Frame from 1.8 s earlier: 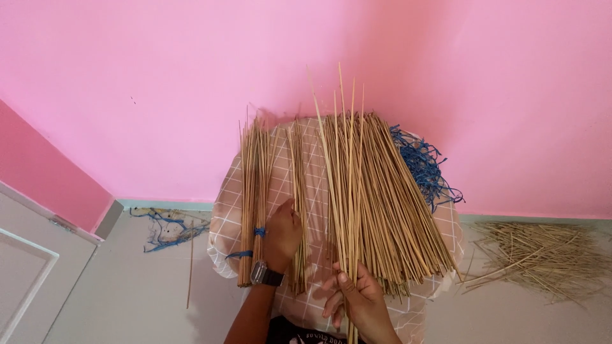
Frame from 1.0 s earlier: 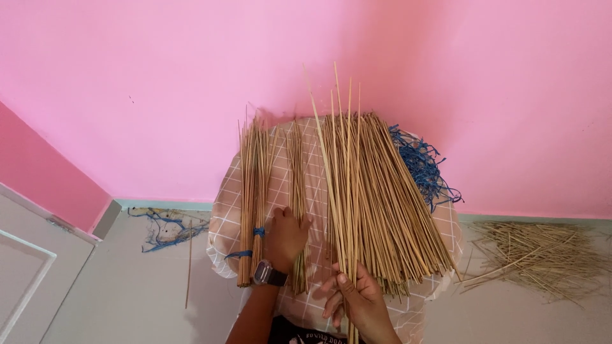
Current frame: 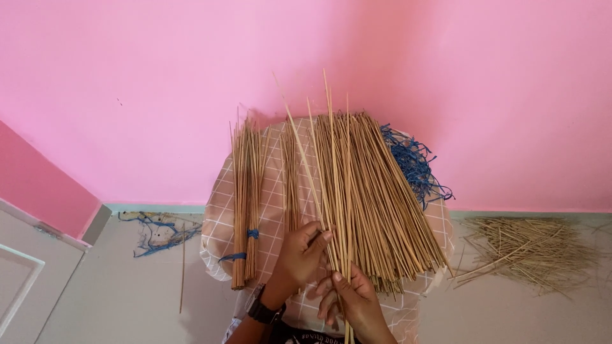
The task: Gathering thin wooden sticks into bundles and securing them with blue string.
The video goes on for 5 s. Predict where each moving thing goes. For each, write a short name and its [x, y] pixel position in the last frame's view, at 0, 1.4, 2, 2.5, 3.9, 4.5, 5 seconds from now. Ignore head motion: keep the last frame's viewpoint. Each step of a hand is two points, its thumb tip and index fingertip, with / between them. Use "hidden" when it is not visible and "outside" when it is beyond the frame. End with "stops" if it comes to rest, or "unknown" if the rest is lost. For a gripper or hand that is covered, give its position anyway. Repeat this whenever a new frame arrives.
left hand: [330, 236]/[333, 244] [298, 216]/[287, 210] [334, 235]/[337, 229] [282, 191]/[287, 181] [332, 221]/[334, 224] [333, 234]/[330, 233] [278, 208]/[279, 198]

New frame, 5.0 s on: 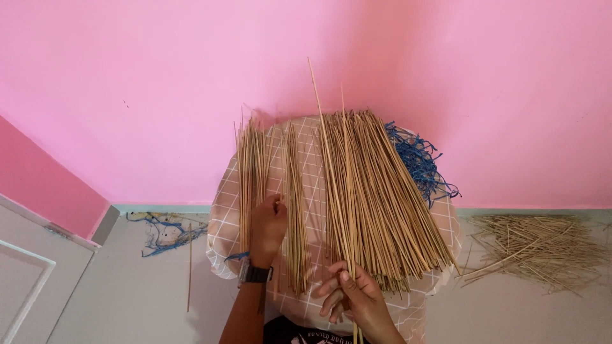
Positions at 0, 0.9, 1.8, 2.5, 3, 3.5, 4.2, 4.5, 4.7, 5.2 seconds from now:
handful of thin wooden sticks: [347, 215] [348, 217] [345, 227] [345, 230] [323, 225] [288, 199] hidden hidden hidden hidden
left hand: [280, 207]/[281, 196] [300, 221]/[290, 214] [286, 205]/[292, 210] [294, 220]/[287, 221] [326, 221]/[331, 238] [289, 197]/[287, 211] [302, 206]/[283, 206] [297, 209]/[279, 207] [306, 229]/[299, 213] [294, 232]/[294, 218]
right hand: [344, 272]/[331, 272] [345, 272]/[330, 271] [345, 270]/[326, 268] [346, 271]/[326, 272] [332, 280]/[315, 287] [337, 290]/[329, 296] [368, 269]/[359, 268] [366, 228]/[396, 212] [365, 233]/[388, 215] [384, 231]/[386, 229]

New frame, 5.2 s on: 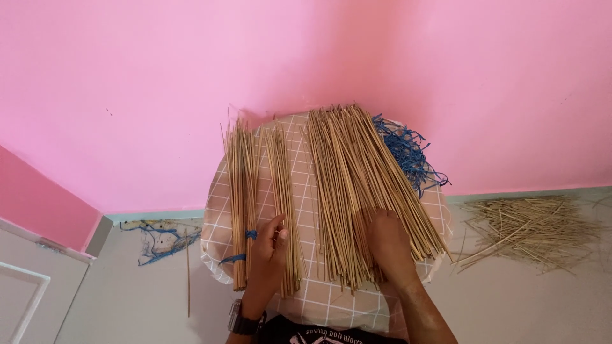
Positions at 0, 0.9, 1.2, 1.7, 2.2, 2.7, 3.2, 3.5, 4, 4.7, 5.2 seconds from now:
handful of thin wooden sticks: [368, 196] [367, 193] [359, 194] [320, 203] [328, 199] [339, 203] [325, 208] [323, 208] [329, 208] [328, 215] [338, 211]
left hand: [285, 232]/[285, 218] [291, 235]/[291, 221] [298, 234]/[307, 222] [322, 220]/[322, 206] [284, 205]/[283, 211] [294, 214]/[274, 201] [328, 227]/[327, 205] [294, 205]/[293, 195] [284, 218]/[282, 218] [330, 238]/[330, 232] [311, 228]/[315, 219]
right hand: [376, 225]/[378, 223] [376, 233]/[377, 219] [368, 241]/[368, 225] [337, 265]/[336, 250] [344, 263]/[344, 248] [345, 256]/[347, 245] [342, 261]/[335, 252] [339, 266]/[330, 256] [343, 261]/[331, 252] [339, 264]/[331, 265] [345, 260]/[333, 259]

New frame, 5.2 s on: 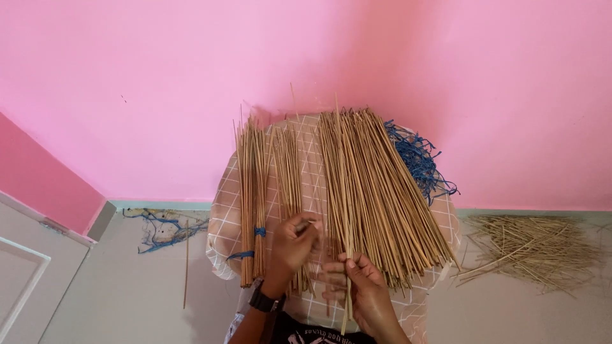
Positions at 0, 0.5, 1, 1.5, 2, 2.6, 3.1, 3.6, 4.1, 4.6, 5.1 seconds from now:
handful of thin wooden sticks: [346, 212] [347, 211] [319, 223] [345, 219] [354, 221] [304, 215] hidden hidden hidden hidden hidden
left hand: [319, 227]/[323, 218] [292, 227]/[290, 227] [327, 228]/[322, 248] [306, 217]/[314, 223] [293, 215]/[290, 211] [306, 204]/[305, 222] [305, 212]/[279, 215] [287, 210]/[276, 208] [295, 206]/[288, 208] [295, 206]/[292, 207] [296, 206]/[296, 212]
right hand: [351, 261]/[338, 259] [344, 262]/[339, 262] [335, 269]/[333, 265] [345, 263]/[342, 266] [351, 264]/[350, 264] [317, 307]/[318, 315] [329, 313]/[333, 323] [339, 296]/[339, 306] [337, 294]/[332, 299] [321, 311]/[309, 289] [312, 251]/[314, 225]

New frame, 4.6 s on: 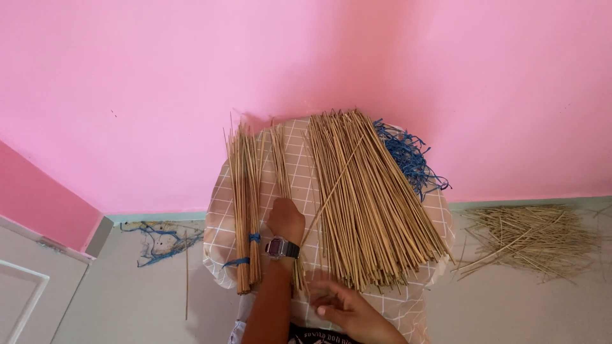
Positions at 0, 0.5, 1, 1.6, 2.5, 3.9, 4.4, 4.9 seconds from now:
bundle of thin wooden sticks: [287, 205] [286, 202] [299, 186] [315, 138] [299, 148] [287, 179] [293, 164] [300, 139]
left hand: [291, 209]/[288, 211] [291, 209]/[292, 216] [309, 205]/[307, 199] [329, 225]/[329, 208] [331, 212]/[327, 210] [333, 262]/[324, 232] [327, 243]/[322, 226] [337, 207]/[325, 201]
right hand: [320, 314]/[308, 292] [309, 254]/[309, 228] [288, 256]/[313, 214] [294, 250]/[295, 246] [285, 261]/[291, 258] [282, 276]/[285, 222] [284, 273]/[288, 266] [284, 252]/[289, 255]

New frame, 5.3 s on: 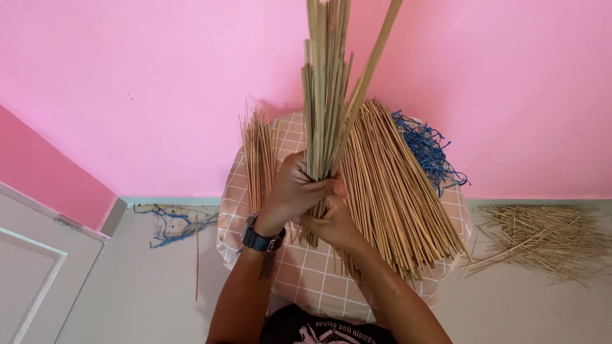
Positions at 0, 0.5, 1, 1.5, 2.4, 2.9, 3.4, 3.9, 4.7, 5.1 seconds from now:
bundle of thin wooden sticks: [325, 110] [324, 118] [329, 119] [337, 127] [423, 172] [449, 167] [449, 171] [447, 165] [429, 262] [374, 303]
left hand: [342, 176]/[339, 174] [262, 197]/[267, 182] [220, 193]/[238, 179] [233, 195]/[252, 184] [253, 202]/[284, 172] [353, 246]/[335, 197] [324, 222]/[317, 223] [333, 241]/[322, 220] [310, 204]/[306, 206] [303, 208]/[304, 204]
right hand: [297, 215]/[299, 212] [300, 179]/[300, 181] [301, 176]/[302, 177] [302, 184]/[304, 187] [421, 159]/[412, 158] [411, 170]/[397, 166] [411, 173]/[389, 191] [396, 170]/[381, 191] [315, 236]/[328, 195] [317, 253]/[318, 266]

